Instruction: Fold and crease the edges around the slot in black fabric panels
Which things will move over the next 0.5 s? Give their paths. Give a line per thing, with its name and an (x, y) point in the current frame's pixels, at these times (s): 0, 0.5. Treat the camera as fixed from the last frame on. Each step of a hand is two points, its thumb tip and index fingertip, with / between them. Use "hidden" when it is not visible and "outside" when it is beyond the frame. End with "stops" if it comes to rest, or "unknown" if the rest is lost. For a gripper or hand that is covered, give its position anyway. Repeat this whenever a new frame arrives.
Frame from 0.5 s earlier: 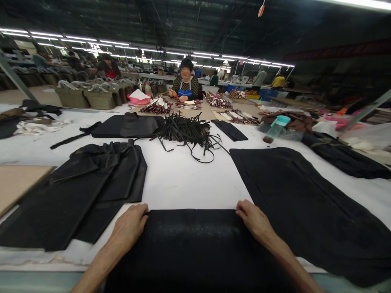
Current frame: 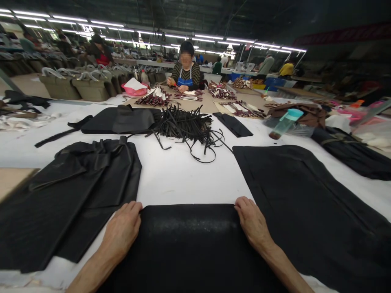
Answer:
left hand: (135, 214)/(142, 212) (170, 210)/(171, 208)
right hand: (239, 206)/(235, 210) (205, 208)/(207, 207)

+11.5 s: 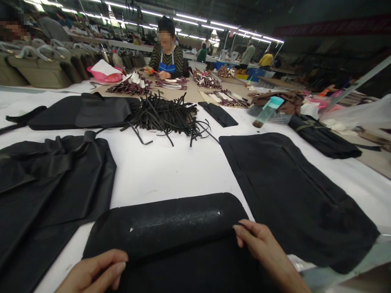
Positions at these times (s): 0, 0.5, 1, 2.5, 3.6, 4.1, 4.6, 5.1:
thin black fabric strip: (183, 247) (176, 228) (176, 225) (180, 225) (179, 226) stops
right hand: (233, 225)/(241, 243) (226, 216)/(230, 225) (225, 217)/(231, 224) unknown

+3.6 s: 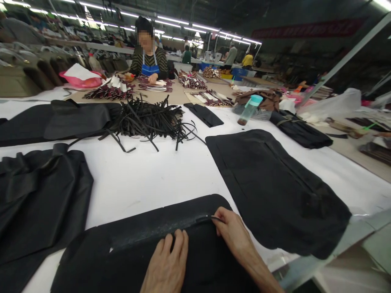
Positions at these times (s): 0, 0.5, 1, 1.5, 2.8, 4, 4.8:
thin black fabric strip: hidden hidden hidden hidden (162, 271) (161, 226) (162, 225)
left hand: (168, 259)/(186, 234) (188, 239)/(202, 222) (191, 243)/(199, 220) (141, 273)/(151, 245) (119, 279)/outside (103, 241)/(99, 253) (99, 250)/(116, 237)
right hand: (216, 219)/(217, 227) (216, 218)/(215, 223) (218, 242)/(202, 226) (221, 241)/(201, 227) (202, 266)/(208, 267) (205, 211)/(211, 221) (206, 210)/(213, 219)

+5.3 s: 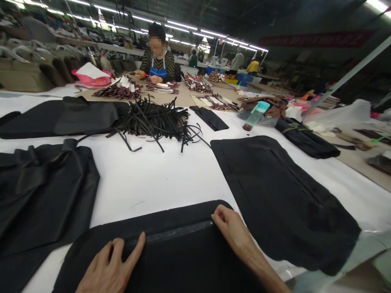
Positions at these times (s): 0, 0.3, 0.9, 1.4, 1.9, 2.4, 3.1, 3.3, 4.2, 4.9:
thin black fabric strip: (178, 225) (178, 224) (168, 229) (168, 229) hidden hidden hidden hidden hidden hidden
right hand: (215, 214)/(218, 223) (215, 215)/(219, 224) (217, 220)/(208, 211) (186, 238)/(173, 224) (202, 238)/(183, 228) (217, 236)/(199, 225) stops

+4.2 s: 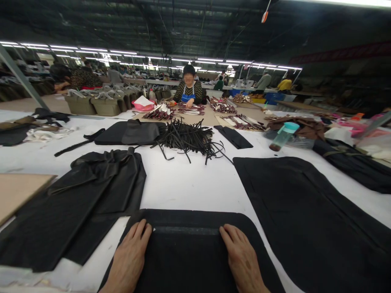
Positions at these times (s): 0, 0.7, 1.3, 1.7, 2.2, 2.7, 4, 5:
left hand: (132, 243)/(150, 226) (133, 243)/(151, 226) (134, 242)/(150, 227) (133, 242)/(149, 226) (131, 234)/(143, 221) (173, 235)/(183, 232) (209, 237)/(213, 242) (158, 230)/(164, 237)
right hand: (235, 241)/(220, 229) (236, 241)/(220, 229) (234, 242)/(221, 228) (234, 241)/(221, 227) (242, 238)/(232, 226) (209, 220)/(203, 218) (228, 208)/(222, 201) (227, 238)/(216, 239)

